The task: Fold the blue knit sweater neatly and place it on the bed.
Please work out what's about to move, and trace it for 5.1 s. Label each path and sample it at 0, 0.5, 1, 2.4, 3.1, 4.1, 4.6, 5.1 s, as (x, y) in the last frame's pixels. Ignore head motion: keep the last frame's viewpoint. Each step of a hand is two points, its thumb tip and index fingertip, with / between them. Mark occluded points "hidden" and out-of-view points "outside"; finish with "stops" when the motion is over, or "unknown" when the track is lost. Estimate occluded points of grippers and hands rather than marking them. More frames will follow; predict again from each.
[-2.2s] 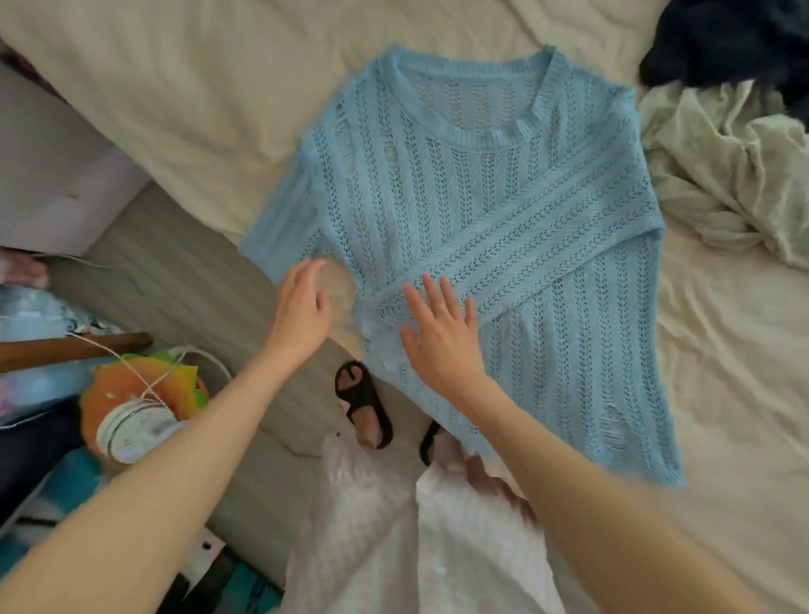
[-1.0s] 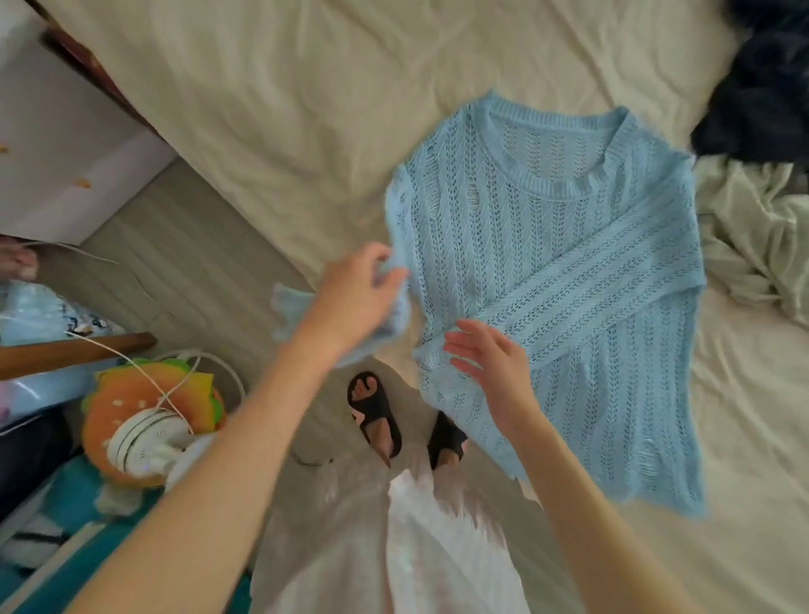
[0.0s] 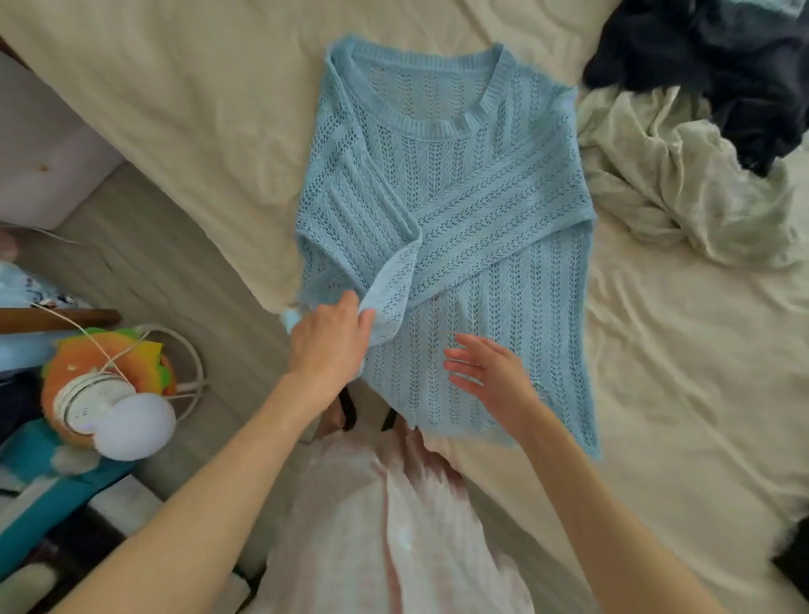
light blue knit sweater: (449, 241) (444, 238) (441, 237) (405, 215) (423, 231) (438, 243) (441, 246) (441, 257)
left hand: (368, 300)/(350, 314) (432, 357)/(435, 346) (428, 364)/(438, 364) (284, 210)/(290, 219) (285, 208)/(269, 211) (417, 279)/(423, 284) (411, 327)/(409, 324) (336, 313)/(303, 294)
right hand: (461, 339)/(453, 341) (538, 354)/(557, 358) (590, 377)/(592, 386) (287, 89)/(303, 93) (395, 198)/(406, 194) (512, 299)/(533, 315) (546, 313)/(551, 304) (473, 343)/(477, 305)

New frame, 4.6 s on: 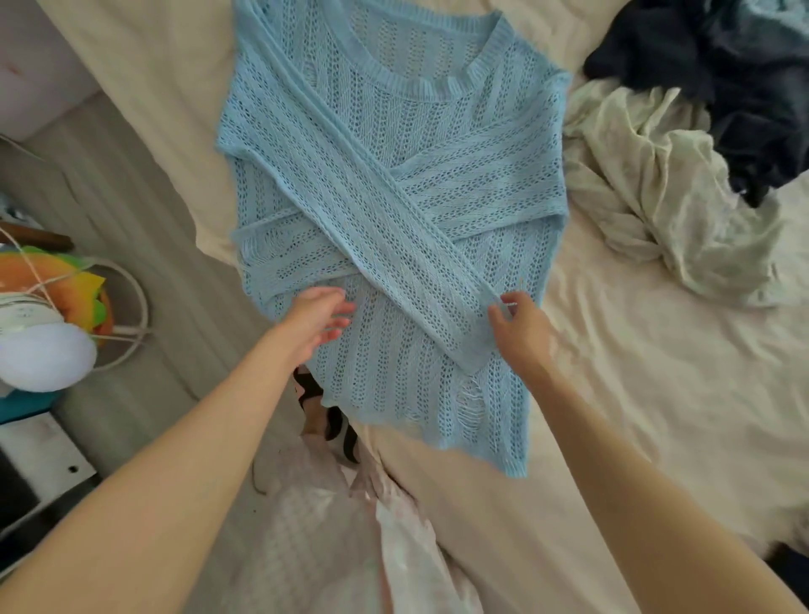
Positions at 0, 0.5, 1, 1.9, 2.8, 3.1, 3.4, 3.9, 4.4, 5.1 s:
light blue knit sweater: (398, 215) (394, 223) (398, 220) (397, 230) (387, 238) (384, 239) (385, 211) (393, 92) (396, 102) (400, 114)
left hand: (344, 293)/(345, 290) (269, 264)/(238, 238) (259, 303)/(246, 286) (271, 311)/(265, 303) (194, 417)/(205, 408) (152, 406)/(159, 397) (91, 269)/(99, 263) outside (270, 0)/outside outside
right hand: (493, 304)/(503, 298) (409, 323)/(422, 283) (458, 373)/(474, 343) (509, 406)/(519, 416) (527, 478)/(525, 475) (575, 475)/(579, 472) (649, 377)/(648, 376) (678, 43)/(663, 39) (530, 55)/(529, 46) (555, 28)/(564, 20)

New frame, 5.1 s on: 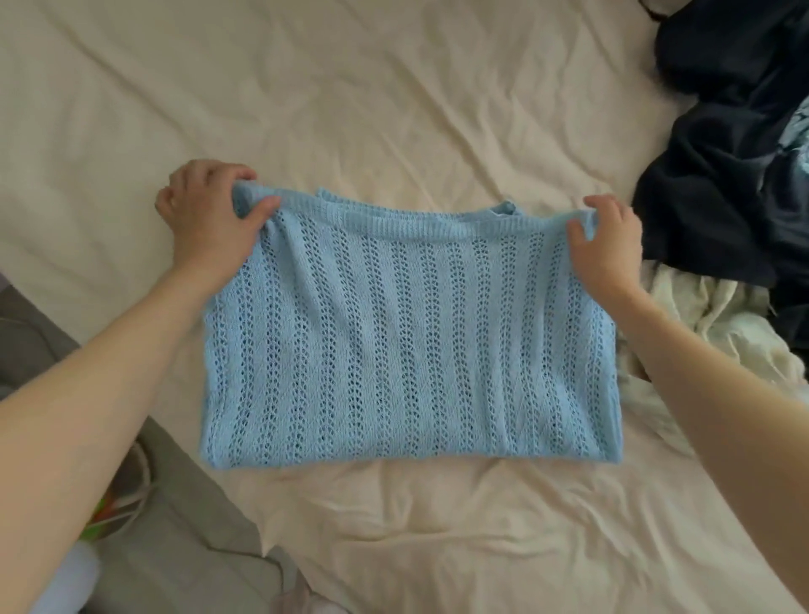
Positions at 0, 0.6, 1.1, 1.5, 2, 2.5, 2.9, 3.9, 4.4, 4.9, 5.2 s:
light blue knit sweater: (411, 335) (410, 329) (407, 337) (417, 357) (541, 342) (531, 339) (536, 365) (491, 422) (492, 418) (487, 421) (486, 426)
left hand: (273, 193)/(247, 174) (237, 406)/(238, 413) (197, 412)/(214, 406) (267, 402)/(232, 389) (499, 445)/(526, 395) (436, 472)/(471, 422) (430, 475)/(462, 428) (470, 432)/(482, 383) (459, 415)/(463, 363) (427, 383)/(411, 378) (427, 391)/(409, 375)
right hand: (579, 221)/(586, 201) (588, 420)/(596, 428) (592, 434)/(618, 419) (459, 426)/(443, 410) (620, 424)/(608, 411) (607, 434)/(610, 420) (598, 456)/(593, 445) (512, 429)/(527, 388) (525, 424)/(551, 383) (580, 412)/(562, 420) (573, 430)/(562, 416)

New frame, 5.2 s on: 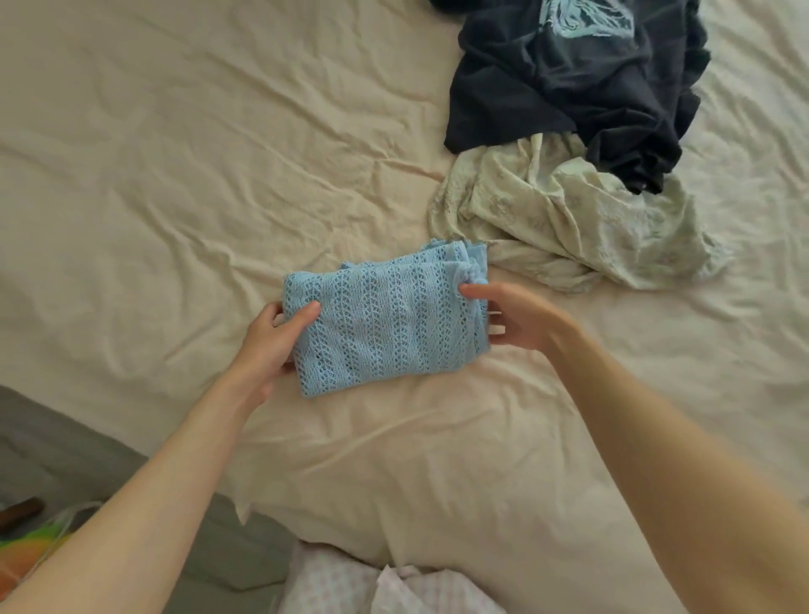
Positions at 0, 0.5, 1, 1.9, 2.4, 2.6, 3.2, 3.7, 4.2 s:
light blue knit sweater: (386, 319) (457, 409) outside outside outside outside outside outside outside
left hand: (316, 299)/(306, 300) (365, 351)/(353, 342) outside outside outside outside outside outside outside
right hand: (454, 293)/(453, 293) (563, 387)/(550, 377) outside outside outside outside outside outside outside

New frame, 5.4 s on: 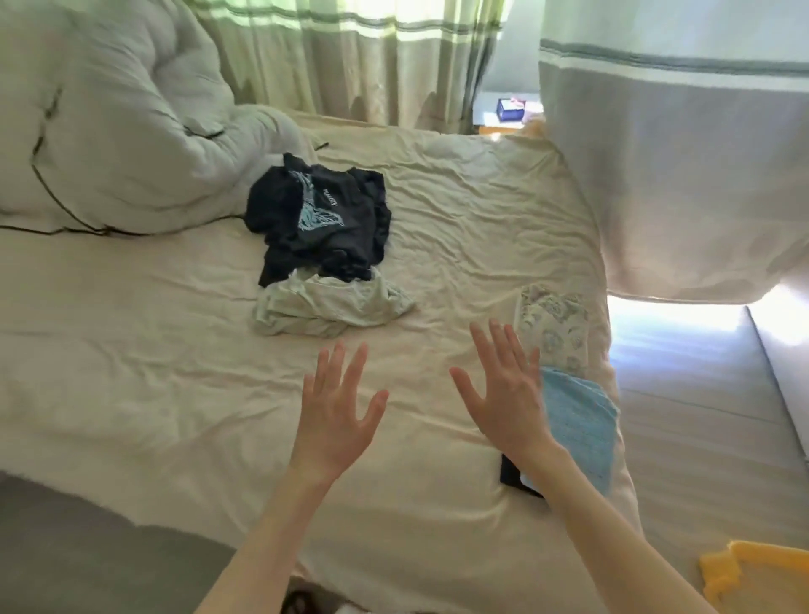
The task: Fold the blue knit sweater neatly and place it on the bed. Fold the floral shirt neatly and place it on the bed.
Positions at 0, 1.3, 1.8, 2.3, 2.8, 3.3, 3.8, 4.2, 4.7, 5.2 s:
cream floral button-up shirt: (331, 305) (331, 305) (317, 301) (238, 322) outside outside outside outside outside outside
left hand: (385, 391)/(364, 340) (176, 346)/(170, 322) (212, 333)/(214, 319) (168, 321)/(166, 325) outside outside outside outside outside outside
right hand: (453, 366)/(474, 318) (262, 301)/(272, 282) (281, 294)/(278, 300) (187, 336)/(186, 333) outside outside outside outside outside outside

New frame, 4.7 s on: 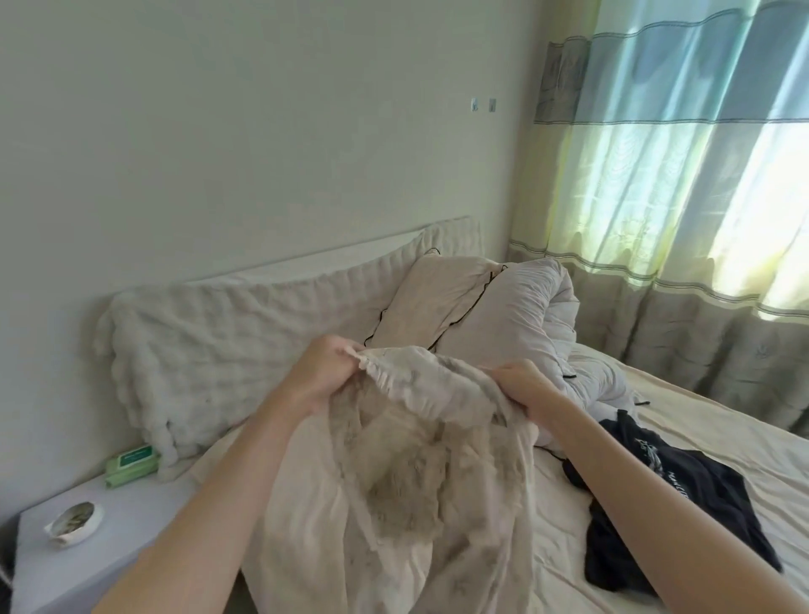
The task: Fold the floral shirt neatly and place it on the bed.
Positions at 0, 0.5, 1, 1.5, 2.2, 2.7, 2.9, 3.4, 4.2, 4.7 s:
cream floral button-up shirt: (432, 475) (401, 500) (431, 505) (447, 571) (444, 511) (461, 558) (471, 613) outside outside outside
left hand: (370, 361)/(382, 364) (414, 368)/(413, 375) (377, 445)/(369, 453) (389, 481)/(386, 421) (359, 375)/(356, 383) (368, 425)/(378, 439) (362, 473)/(374, 473) (318, 556)/(327, 557) outside outside
right hand: (474, 371)/(481, 388) (425, 397)/(426, 421) (495, 347)/(493, 365) (493, 491)/(478, 418) (539, 369)/(540, 365) (550, 415)/(549, 430) (563, 461)/(584, 489) (616, 607)/(590, 612) outside outside

